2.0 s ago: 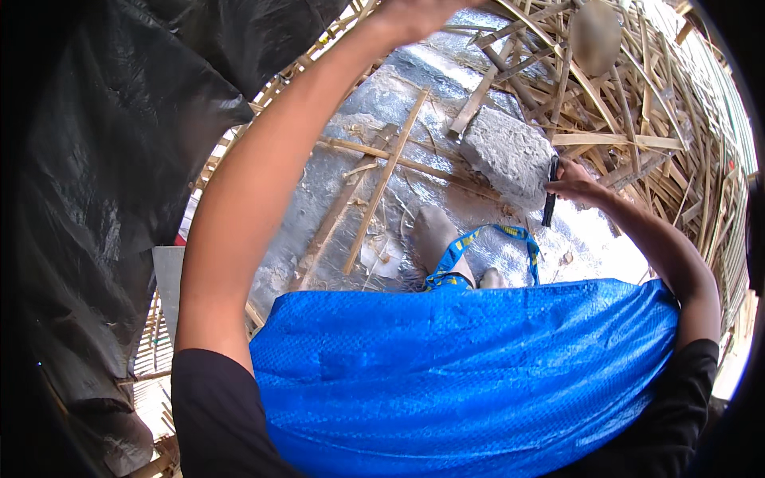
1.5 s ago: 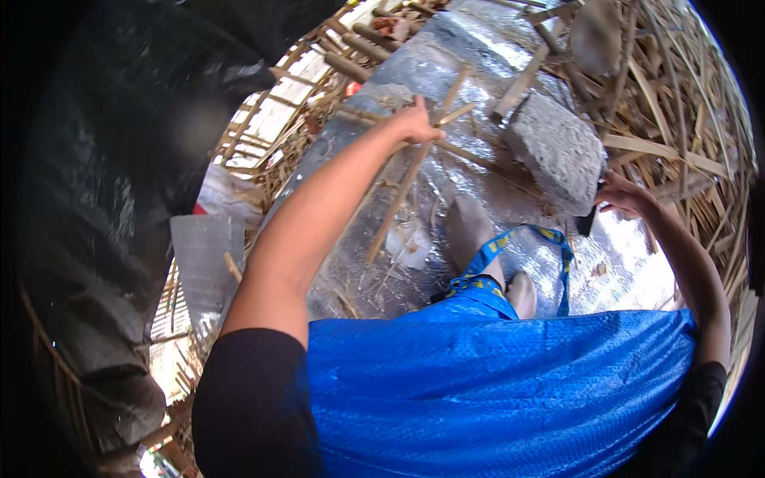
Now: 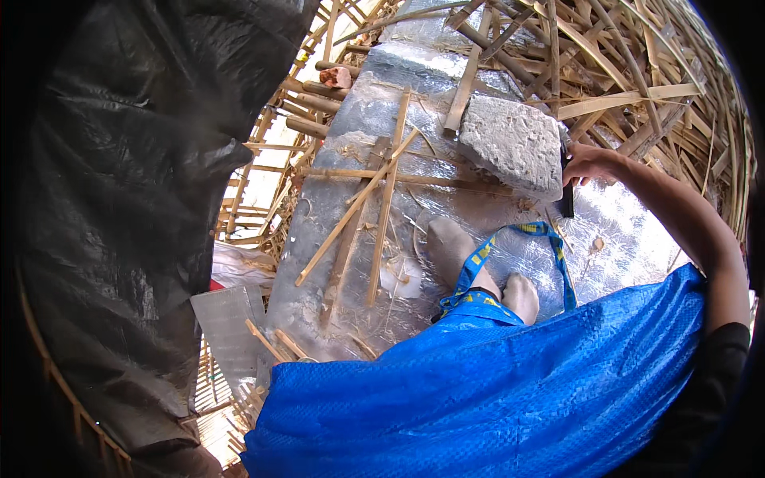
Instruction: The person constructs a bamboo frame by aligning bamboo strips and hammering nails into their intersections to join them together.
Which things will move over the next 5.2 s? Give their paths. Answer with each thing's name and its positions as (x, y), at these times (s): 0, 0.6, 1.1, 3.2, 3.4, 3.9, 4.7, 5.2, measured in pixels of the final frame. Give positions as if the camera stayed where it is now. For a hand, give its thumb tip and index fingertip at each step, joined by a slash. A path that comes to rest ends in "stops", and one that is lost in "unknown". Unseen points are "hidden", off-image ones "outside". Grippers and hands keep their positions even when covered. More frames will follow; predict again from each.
black claw hammer: (567, 177) (562, 178) (568, 175) (601, 169) (596, 179) (611, 147) (601, 147) (598, 144)
narrow bamboo strip: (357, 203) (357, 203) (354, 206) (453, 139) (460, 144) (393, 136) (440, 179) (432, 187)
flat bamboo strip: (390, 191) (390, 191) (390, 191) (469, 139) (480, 148) (517, 163) (508, 164) (502, 163)
brownish bamboo strip: (404, 178) (404, 178) (404, 178) (508, 118) (507, 114) (498, 129) (487, 126) (484, 128)
left hand: (323, 318)/(318, 320) (303, 341)/(300, 343) (343, 199)/(335, 206) (477, 138)/(472, 126) (498, 147)/(481, 131) (453, 136)/(430, 115) (488, 146)/(469, 154) (488, 146)/(476, 168)
right hand: (563, 187)/(559, 170) (559, 185)/(555, 169) (561, 173)/(560, 168) (577, 183)/(584, 175) (581, 196)/(584, 183) (611, 154)/(610, 149) (598, 151)/(595, 145) (592, 147)/(592, 140)

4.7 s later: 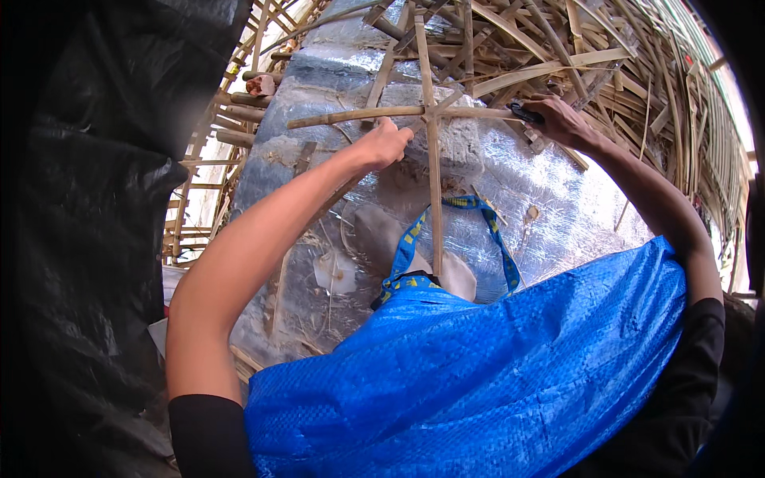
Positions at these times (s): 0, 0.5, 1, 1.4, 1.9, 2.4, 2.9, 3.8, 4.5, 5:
black claw hammer: (531, 115) (527, 112) (468, 97) (439, 96) (443, 78) (440, 82) (443, 80) (456, 84) (468, 89) (468, 88)
narrow bamboo strip: (365, 171) (357, 181) (352, 188) (350, 196) (345, 191) (341, 166) (354, 175) (353, 176) (365, 167) (376, 165)
brownish bamboo strip: (409, 111) (405, 113) (395, 116) (389, 118) (396, 116) (406, 116) (410, 115) (408, 115) (406, 114) (400, 111)
left hand: (407, 128)/(390, 140) (407, 128)/(396, 151) (402, 132)/(391, 159) (403, 138)/(390, 160) (377, 132)/(376, 135) (396, 108)/(388, 121) (416, 109)/(413, 108) (374, 89)/(363, 104) (403, 111)/(404, 113) (407, 116)/(406, 115)
right hand: (527, 119)/(524, 113) (520, 116)/(520, 109) (458, 104)/(463, 98) (432, 108)/(432, 100) (430, 105)/(445, 95) (428, 109)/(441, 99) (429, 107)/(442, 98) (435, 107)/(448, 97) (439, 105)/(453, 102) (439, 100)/(450, 96)

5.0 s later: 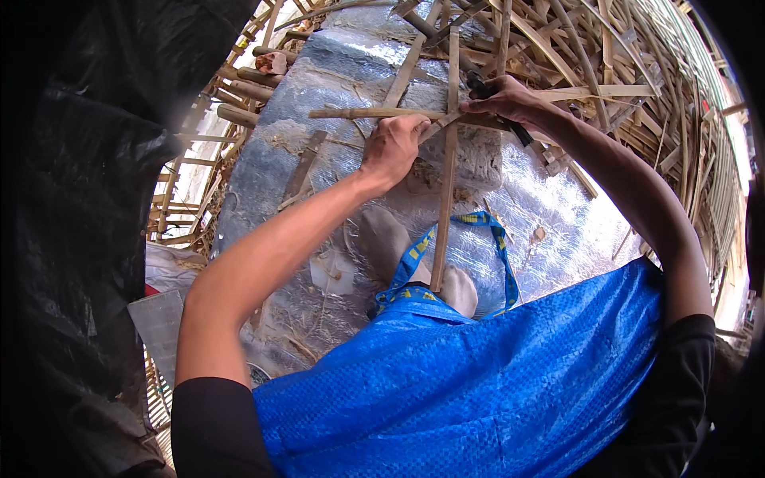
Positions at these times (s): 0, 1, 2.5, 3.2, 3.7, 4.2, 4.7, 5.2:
narrow bamboo strip: (385, 167) (397, 156) (367, 209) stops
left hand: (426, 123)/(425, 120) (441, 110)/(435, 112) (433, 108)/(427, 109) (455, 116)/(448, 107) (455, 114)/(453, 90) (460, 116)/(453, 93) (459, 115)/(444, 82) (460, 115)/(444, 93)

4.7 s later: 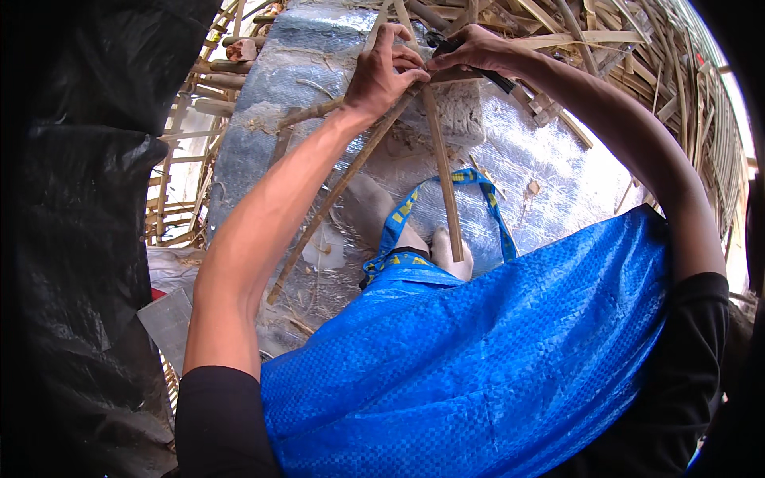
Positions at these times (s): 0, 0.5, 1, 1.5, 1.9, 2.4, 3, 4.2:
left hand: (431, 71)/(411, 40) (432, 71)/(412, 51) (433, 78)/(412, 62) (427, 68)/(427, 60) (427, 73)/(424, 67) (427, 71)/(425, 66) (428, 70)/(428, 63) (431, 71)/(416, 60)

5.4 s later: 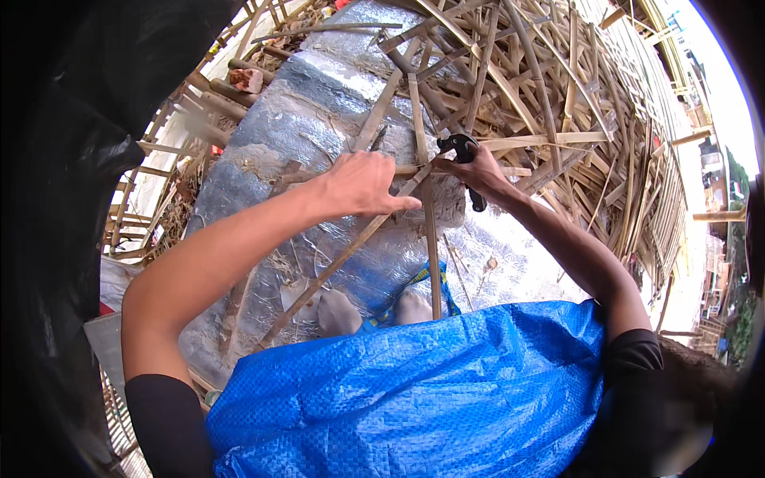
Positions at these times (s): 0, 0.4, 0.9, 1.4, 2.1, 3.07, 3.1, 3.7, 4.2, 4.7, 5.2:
black claw hammer: (467, 165) (472, 170) (462, 166) (461, 163) (464, 161) (466, 165) (466, 166) (467, 165) (467, 166) (474, 182) (468, 195)
narrow bamboo strip: (351, 249) (348, 231) (340, 229) (340, 220) (377, 196) (408, 177) (407, 178) hidden hidden hidden (425, 169)
flat bamboo strip: (427, 191) (427, 176) (422, 181) (420, 182) (422, 177) stops
left hand: (414, 200)/(378, 176) (393, 210)/(381, 198) (390, 191)/(370, 190) (412, 175)/(417, 171) (425, 199)/(421, 212) (427, 171)/(421, 162) (428, 171)/(422, 163) (431, 171)/(429, 165) stops
right hand: (438, 163)/(445, 155) (440, 168)/(445, 162) (431, 166)/(438, 159) (431, 164)/(437, 155) (433, 163)/(443, 160) (435, 166)/(444, 160) (435, 165)/(444, 160) (436, 165)/(445, 162) (440, 166)/(447, 159) (459, 180)/(458, 181) (456, 208)/(463, 191)

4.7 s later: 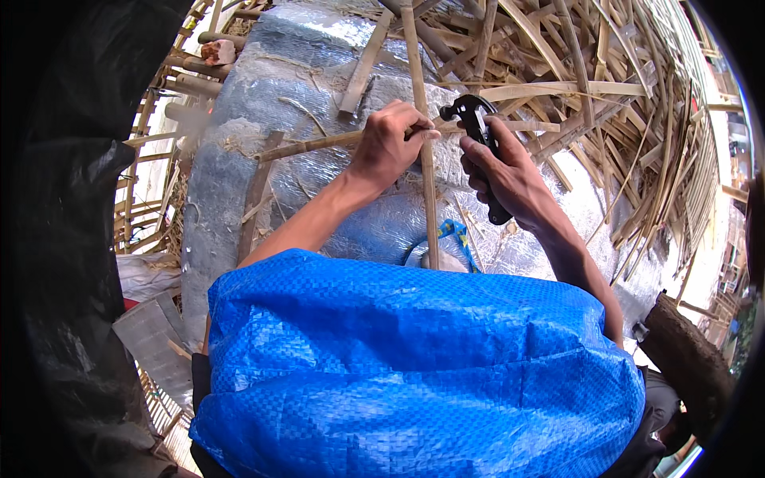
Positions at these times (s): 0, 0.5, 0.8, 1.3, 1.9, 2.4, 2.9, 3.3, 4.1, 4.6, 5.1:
black claw hammer: (483, 146) (476, 161) (469, 180) (460, 177) (467, 150) (474, 158) (467, 154) (473, 133) stops
left hand: (433, 134)/(426, 126) (430, 136)/(423, 128) (424, 137)/(426, 129) (423, 130)/(426, 125) (433, 135)/(426, 124) (426, 128)/(428, 120) (427, 131)/(428, 122) (429, 134)/(426, 116) (419, 140)/(421, 120) stops
right hand: (463, 147)/(463, 144) (461, 178)/(470, 156) (455, 192)/(464, 170) (451, 192)/(458, 169) (458, 175)/(468, 164) (456, 179)/(467, 168) (456, 178)/(469, 173) (461, 153)/(465, 153) (459, 156)/(463, 155) (460, 161)/(469, 162) (468, 155)/(479, 156)

